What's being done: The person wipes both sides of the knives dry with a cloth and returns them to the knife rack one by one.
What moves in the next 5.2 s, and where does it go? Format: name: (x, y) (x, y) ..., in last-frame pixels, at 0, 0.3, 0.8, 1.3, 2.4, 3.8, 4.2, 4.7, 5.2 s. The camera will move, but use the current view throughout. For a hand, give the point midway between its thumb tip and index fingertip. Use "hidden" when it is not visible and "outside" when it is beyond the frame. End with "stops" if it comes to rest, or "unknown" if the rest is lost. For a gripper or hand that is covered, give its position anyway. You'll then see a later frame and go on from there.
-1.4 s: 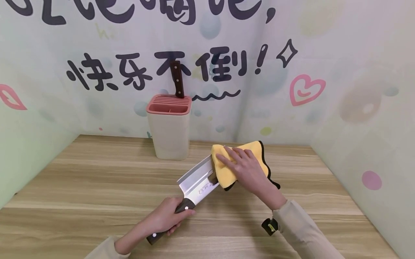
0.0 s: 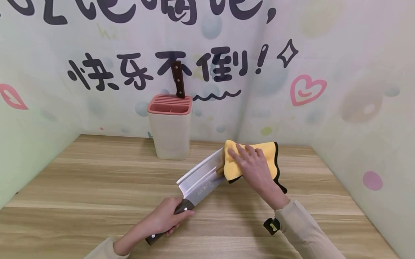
steel cleaver with dark handle: (195, 189) (194, 189) (194, 189) (190, 190) (187, 196) (193, 186) stops
yellow cloth with black trim: (252, 162) (251, 162) (239, 167) (223, 177) (215, 182) (246, 162) (247, 161) (241, 165) (229, 172)
right hand: (235, 154) (234, 154) (223, 162) (206, 173) (198, 185) (231, 156) (231, 156) (224, 160) (211, 169)

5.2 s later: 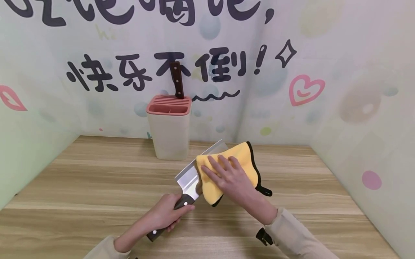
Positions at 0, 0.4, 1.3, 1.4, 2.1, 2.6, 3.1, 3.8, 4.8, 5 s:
steel cleaver with dark handle: (191, 185) (186, 188) (183, 190) (186, 188) (191, 186) (191, 184) (191, 182) (192, 181) (187, 183) (185, 185)
yellow cloth with black trim: (228, 172) (218, 178) (216, 181) (218, 179) (234, 168) (243, 164) (248, 161) (242, 165) (224, 176) (220, 179)
right hand: (210, 169) (202, 179) (200, 185) (203, 182) (218, 164) (228, 159) (234, 154) (227, 158) (206, 177) (204, 181)

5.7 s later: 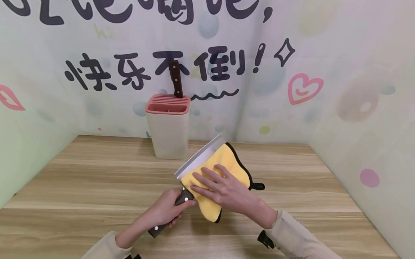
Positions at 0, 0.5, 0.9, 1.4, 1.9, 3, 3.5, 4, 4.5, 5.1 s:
steel cleaver with dark handle: (183, 192) (186, 183) (191, 180) (190, 179) (190, 180) (191, 181) (190, 182) (189, 184) (182, 185) (184, 193)
yellow cloth with black trim: (217, 181) (221, 178) (230, 172) (240, 165) (247, 163) (246, 164) (236, 169) (226, 176) (218, 184) (216, 182)
right hand: (201, 187) (207, 182) (215, 173) (225, 162) (233, 158) (230, 159) (219, 165) (210, 178) (202, 189) (200, 188)

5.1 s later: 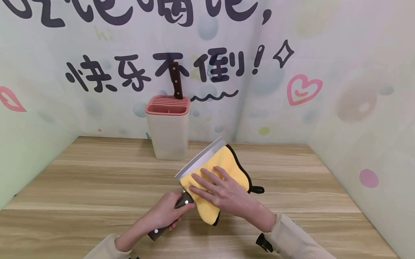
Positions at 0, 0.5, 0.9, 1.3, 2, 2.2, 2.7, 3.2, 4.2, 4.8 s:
steel cleaver with dark handle: (184, 194) (187, 185) (190, 181) (190, 181) (190, 182) (192, 183) (193, 183) (191, 184) (186, 193) (192, 184)
yellow cloth with black trim: (215, 183) (222, 176) (235, 167) (242, 163) (247, 162) (246, 162) (237, 166) (226, 173) (215, 180) (230, 170)
right hand: (200, 188) (206, 179) (219, 163) (228, 159) (233, 156) (231, 157) (220, 162) (208, 172) (198, 182) (213, 167)

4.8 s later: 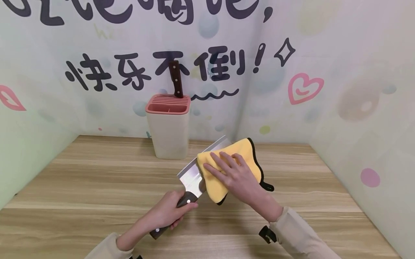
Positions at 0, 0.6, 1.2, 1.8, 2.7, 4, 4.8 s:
yellow cloth with black trim: (230, 169) (242, 163) (249, 161) (246, 159) (226, 171) (221, 175) (241, 161)
right hand: (213, 166) (227, 158) (234, 154) (231, 153) (208, 168) (204, 176) (227, 156)

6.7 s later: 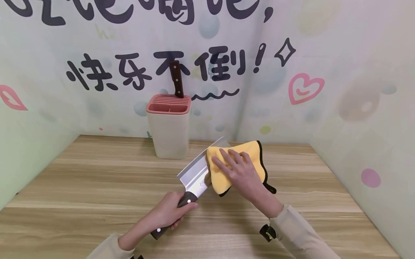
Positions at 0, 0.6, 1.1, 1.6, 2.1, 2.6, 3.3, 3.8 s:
steel cleaver with dark handle: (195, 183) (190, 184) (186, 189) (187, 189) (191, 184) stops
yellow cloth with black trim: (237, 166) (224, 175) (218, 180) (219, 180) (226, 177) (239, 168) (246, 164) (244, 165)
right hand: (221, 161) (206, 172) (201, 181) (202, 183) (210, 177) (224, 164) (233, 158) (229, 159)

